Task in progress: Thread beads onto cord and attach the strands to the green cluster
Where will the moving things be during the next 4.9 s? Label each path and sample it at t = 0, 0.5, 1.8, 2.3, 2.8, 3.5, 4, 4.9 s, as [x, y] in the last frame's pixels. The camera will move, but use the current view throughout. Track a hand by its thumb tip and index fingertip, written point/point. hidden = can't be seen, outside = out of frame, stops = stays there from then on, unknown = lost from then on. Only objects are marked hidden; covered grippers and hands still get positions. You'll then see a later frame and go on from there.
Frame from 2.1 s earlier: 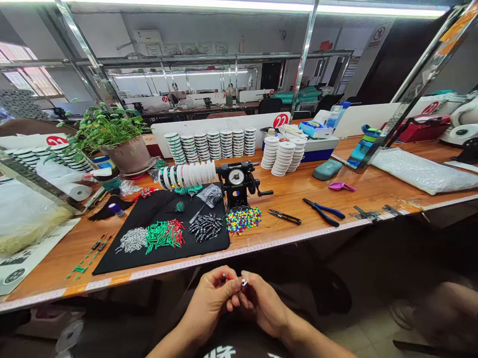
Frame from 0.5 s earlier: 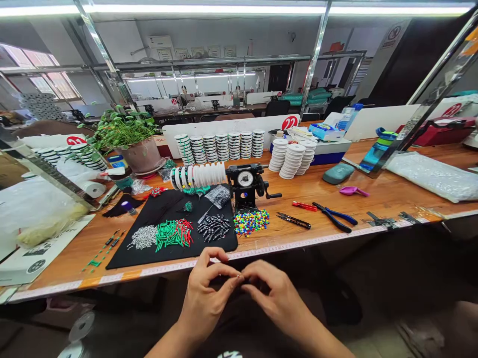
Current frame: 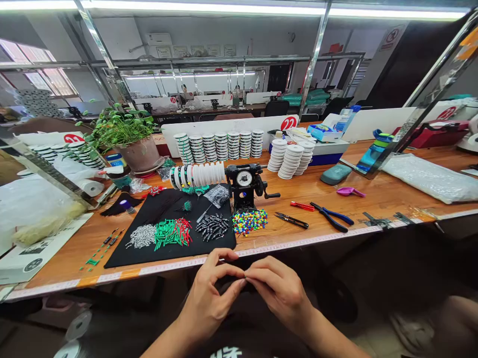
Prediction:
thin cord with small red fitting: [246, 277] [235, 280] [221, 263] [208, 276] [194, 290] [201, 277] [195, 276] [196, 271]
left hand: [241, 278]/[245, 280] [232, 285]/[235, 290] [219, 263]/[223, 265] [199, 297]/[209, 295] [190, 297]/[194, 305] [198, 285]/[199, 294] [194, 284]/[194, 293] [197, 276]/[199, 285]
right hand: [252, 277]/[243, 278] [243, 290]/[229, 286] unknown

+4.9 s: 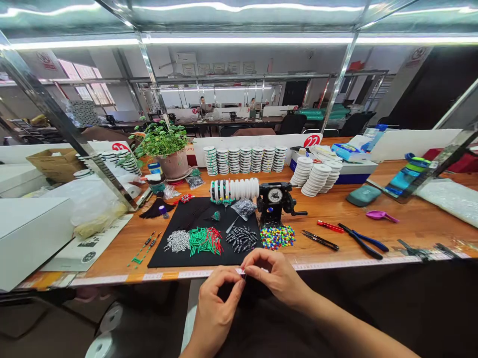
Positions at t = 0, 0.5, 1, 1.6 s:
thin cord with small red fitting: [243, 275] [237, 237] [228, 183] [227, 182]
left hand: [243, 280]/[245, 289] [236, 240]/[238, 247] [228, 188]/[229, 190] [227, 187]/[228, 189]
right hand: [244, 265]/[245, 272] [243, 235]/[235, 239] [229, 180]/[230, 182] [229, 178]/[229, 181]

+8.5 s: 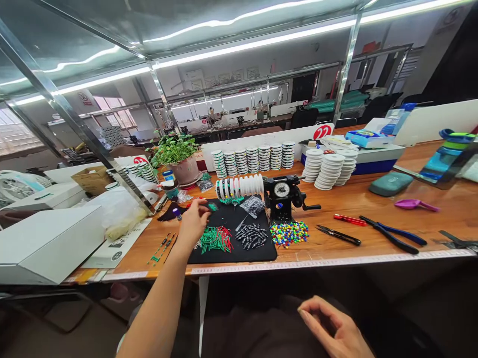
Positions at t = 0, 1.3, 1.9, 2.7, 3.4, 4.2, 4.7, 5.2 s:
green bead cluster: [211, 207] [284, 304] [274, 284] [269, 304] [276, 302] [268, 295] [273, 301] [272, 302]
left hand: [211, 214]/[210, 206] [290, 308]/[287, 312] [281, 293]/[280, 290] [276, 306]/[277, 315] [292, 327]/[291, 311] [286, 300]/[282, 322] [290, 303]/[285, 323] [287, 303]/[283, 317]

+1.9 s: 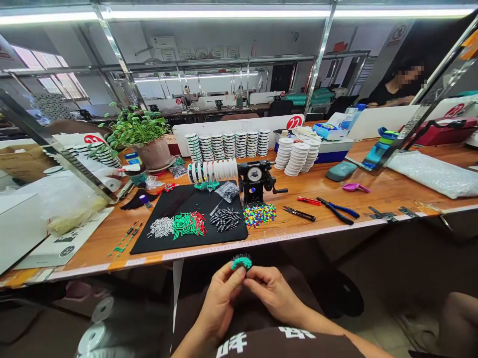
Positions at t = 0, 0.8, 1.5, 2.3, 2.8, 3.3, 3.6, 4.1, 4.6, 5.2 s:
green bead cluster: [241, 263] [236, 281] [242, 278] [235, 273] [240, 278] [239, 279] [234, 278] [232, 278] [237, 280] [229, 284]
left hand: [246, 270]/[246, 267] [243, 281]/[243, 289] [253, 296]/[254, 283] [250, 274]/[247, 294] [254, 277]/[250, 294] [252, 277]/[248, 289] [249, 277]/[242, 291] [249, 279]/[244, 290] [258, 284]/[253, 279] [252, 278]/[249, 288]
right hand: [243, 279]/[245, 295] [252, 284]/[257, 298] [254, 282]/[259, 299] [247, 283]/[248, 300] [252, 272]/[254, 279] [253, 272]/[253, 279] [251, 275]/[254, 281] [251, 277]/[249, 281] [255, 268]/[255, 277] [255, 282]/[248, 280]

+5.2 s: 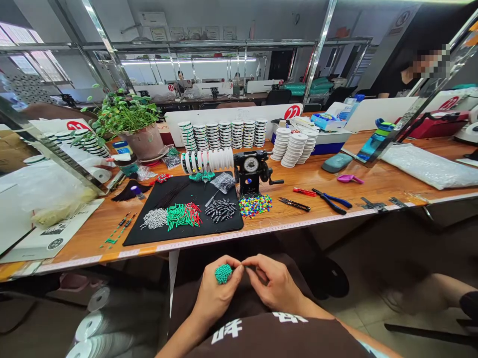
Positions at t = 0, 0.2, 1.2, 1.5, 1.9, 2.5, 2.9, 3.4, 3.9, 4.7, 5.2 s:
green bead cluster: [223, 273] [223, 276] [228, 262] [224, 267] [224, 268] [231, 274] [229, 269] [218, 267] [183, 254] [158, 238] [177, 228]
small green tube bead: hidden hidden hidden hidden hidden hidden hidden [245, 263] [271, 248] [273, 256] [275, 261]
left hand: [246, 267]/[243, 277] [247, 269]/[240, 278] [241, 262]/[239, 273] [240, 266]/[237, 278] [240, 274]/[234, 281] [242, 284]/[241, 290] [249, 271]/[244, 274] [243, 264]/[237, 272] [208, 250]/[203, 257] [177, 233]/[177, 236] [177, 228]/[178, 228]
right hand: [249, 271]/[242, 269] [256, 268]/[253, 268] [259, 245]/[257, 248] [246, 258]/[249, 265] [244, 263]/[242, 268] [240, 274]/[240, 280] [246, 259]/[246, 267] [246, 267]/[238, 264] [280, 246]/[277, 251] [250, 261]/[251, 269] [240, 272]/[245, 282]

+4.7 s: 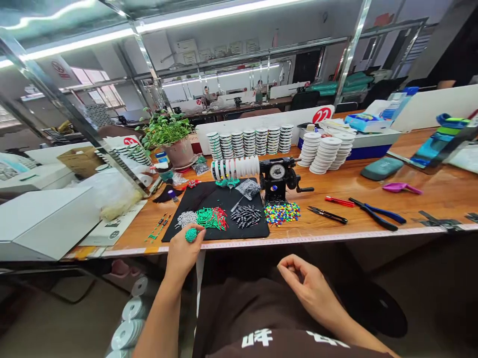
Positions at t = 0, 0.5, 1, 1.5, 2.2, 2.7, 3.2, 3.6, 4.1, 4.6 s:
green bead cluster: [191, 235] [206, 228] [257, 286] [259, 282] [252, 276] [256, 285] [237, 268] [244, 271] [262, 278] [255, 268]
small green tube bead: [304, 265] [306, 271] [310, 270] [313, 268] [319, 268] hidden hidden hidden hidden hidden
small green tube bead: hidden hidden [277, 277] [271, 272] [270, 267] hidden hidden hidden hidden hidden
left hand: [207, 232]/[207, 234] [207, 228]/[207, 227] [274, 280]/[275, 281] [268, 276]/[267, 281] [272, 275]/[267, 284] [270, 277]/[270, 282] [263, 262]/[262, 269] [268, 266]/[268, 271] [279, 275]/[278, 291] [274, 266]/[268, 278]
right hand: [278, 267]/[278, 276] [268, 277]/[273, 288] [267, 272]/[271, 276] [275, 262]/[275, 268] [278, 273]/[284, 280] [274, 267]/[273, 274] [276, 276]/[275, 276] [272, 268]/[276, 277] [270, 272]/[270, 279] [274, 262]/[272, 267]

